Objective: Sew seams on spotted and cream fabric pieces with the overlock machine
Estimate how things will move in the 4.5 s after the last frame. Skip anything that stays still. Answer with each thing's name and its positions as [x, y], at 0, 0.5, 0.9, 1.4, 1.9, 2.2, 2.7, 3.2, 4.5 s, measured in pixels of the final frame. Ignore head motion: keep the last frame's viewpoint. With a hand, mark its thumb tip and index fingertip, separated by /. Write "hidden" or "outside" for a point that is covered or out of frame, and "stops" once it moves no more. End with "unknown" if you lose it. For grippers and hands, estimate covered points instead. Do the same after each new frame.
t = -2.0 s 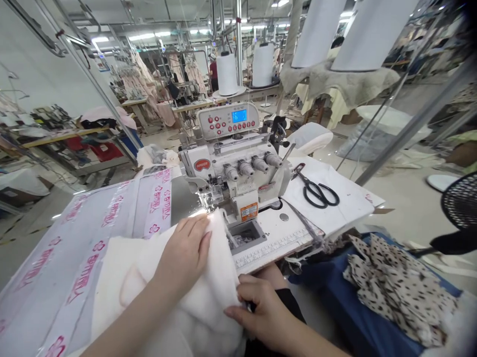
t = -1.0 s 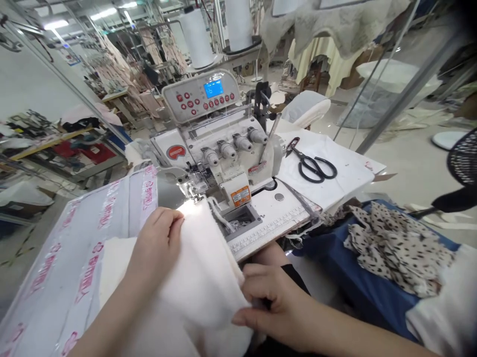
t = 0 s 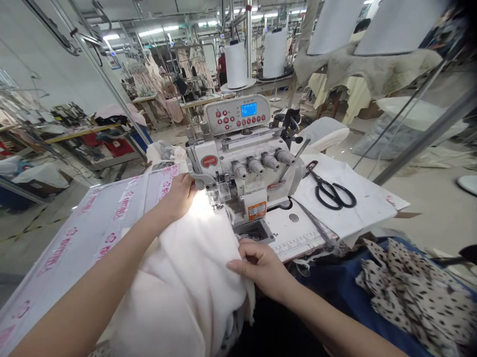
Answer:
cream and spotted fabric garment: [183, 278] [182, 279] [181, 279] [166, 292] [170, 303] [149, 332] [163, 316] [144, 347] [162, 334]
left hand: [196, 187]/[199, 188] [187, 160]/[193, 165] outside/[210, 352] [139, 258]/[104, 241] [86, 244]/[105, 233] [99, 341]/[107, 315] [139, 303]/[132, 282] outside outside
right hand: [228, 263]/[247, 270] [221, 236]/[235, 239] [230, 305]/[228, 291] outside outside outside outside outside outside

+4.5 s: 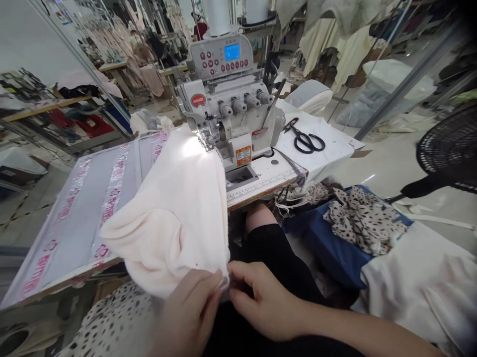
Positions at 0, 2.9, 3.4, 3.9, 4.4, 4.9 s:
cream and spotted fabric garment: [175, 218] [180, 191] [187, 192] [186, 188] [172, 185] [168, 172]
left hand: [215, 288]/[225, 282] [158, 163]/[155, 162] [152, 165]/[151, 174] [142, 162]/[138, 170] [130, 137]/[124, 142] [126, 103]/[119, 111]
right hand: [230, 294]/[230, 301] [234, 235]/[245, 236] [231, 213]/[236, 217] [244, 207]/[250, 214] [239, 195]/[231, 199] [224, 164]/[215, 168]

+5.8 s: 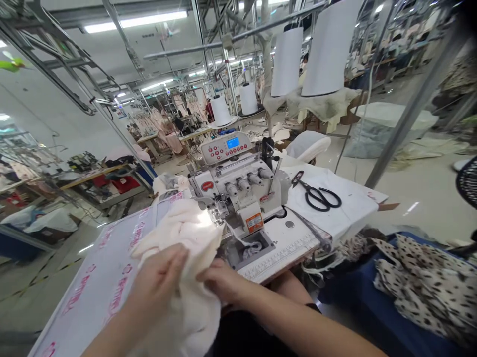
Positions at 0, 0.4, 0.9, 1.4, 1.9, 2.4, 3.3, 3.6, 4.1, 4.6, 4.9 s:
cream and spotted fabric garment: [186, 258] [194, 248] [207, 259] [209, 264] [214, 265] [213, 263] [195, 258] [190, 261] [194, 259] [199, 260] [187, 256]
left hand: [189, 256]/[182, 273] [208, 263]/[210, 261] [202, 236]/[203, 237] [209, 237]/[212, 234] [214, 239]/[216, 239] [211, 234]/[213, 235] [225, 252]/[228, 245] [223, 237]/[224, 236] [186, 278]/[186, 266] [200, 271]/[197, 263] [206, 270]/[205, 264]
right hand: [195, 274]/[189, 278] [236, 277]/[237, 280] [238, 293]/[227, 279] [234, 265]/[226, 266] [241, 272]/[232, 265] [235, 248]/[235, 252] [233, 269]/[242, 282] [225, 257]/[231, 264] [200, 293]/[190, 274] [234, 293]/[224, 292] [183, 279]/[174, 277]

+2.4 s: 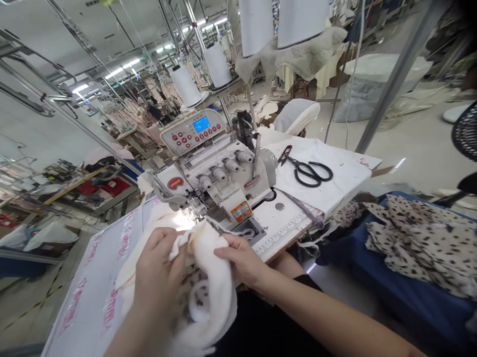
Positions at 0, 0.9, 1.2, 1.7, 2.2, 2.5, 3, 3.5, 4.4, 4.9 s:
cream and spotted fabric garment: [190, 273] [171, 268] [167, 271] [171, 269] [175, 270] [160, 269] [174, 274] [168, 275] [176, 277] [163, 316]
left hand: [183, 240]/[189, 240] [206, 254]/[210, 245] [203, 237]/[206, 235] [160, 296]/[161, 280] [175, 285]/[174, 273] [179, 284]/[181, 275] [188, 294]/[195, 284] [201, 294]/[219, 274] [175, 263]/[183, 247] outside
right hand: [214, 251]/[218, 252] [216, 271]/[229, 282] [208, 258]/[216, 264] [180, 306]/[171, 284] [217, 300]/[209, 298] [161, 293]/[152, 292] [223, 311]/[213, 322] [221, 296]/[212, 303] [211, 298]/[207, 291] outside

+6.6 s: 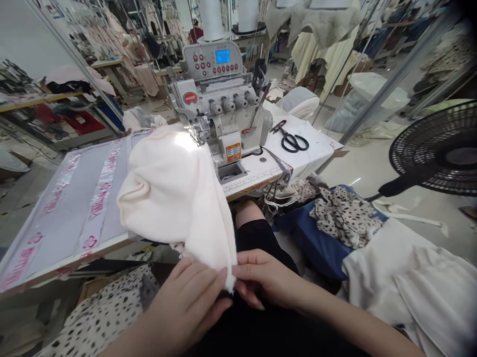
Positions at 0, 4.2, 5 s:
cream and spotted fabric garment: [177, 198] [155, 141] [156, 140]
left hand: [221, 292]/[227, 280] [193, 186]/[190, 194] [198, 169]/[205, 167]
right hand: [231, 269]/[235, 283] [213, 165]/[208, 164] [215, 168]/[209, 165]

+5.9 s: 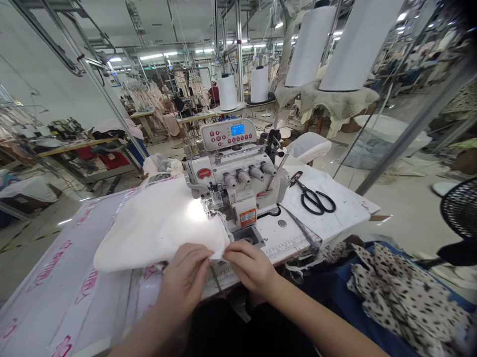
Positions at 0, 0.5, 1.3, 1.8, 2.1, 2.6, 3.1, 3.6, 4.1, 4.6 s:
cream and spotted fabric garment: [162, 226] [163, 226] [160, 226] [155, 213] [147, 206] [136, 215] [82, 307] [133, 307] outside outside
left hand: [206, 261]/[214, 256] [209, 268]/[224, 259] [181, 259]/[203, 232] [187, 225]/[201, 213] [196, 202]/[197, 197] [117, 208]/[122, 209] outside [115, 269]/[117, 246] unknown
right hand: [234, 261]/[221, 259] [235, 264]/[226, 268] [232, 262]/[225, 264] [223, 226]/[216, 230] [240, 242]/[234, 241] [242, 246]/[241, 247] [241, 249]/[240, 249] [183, 294]/[169, 293] outside [138, 271]/[138, 256]

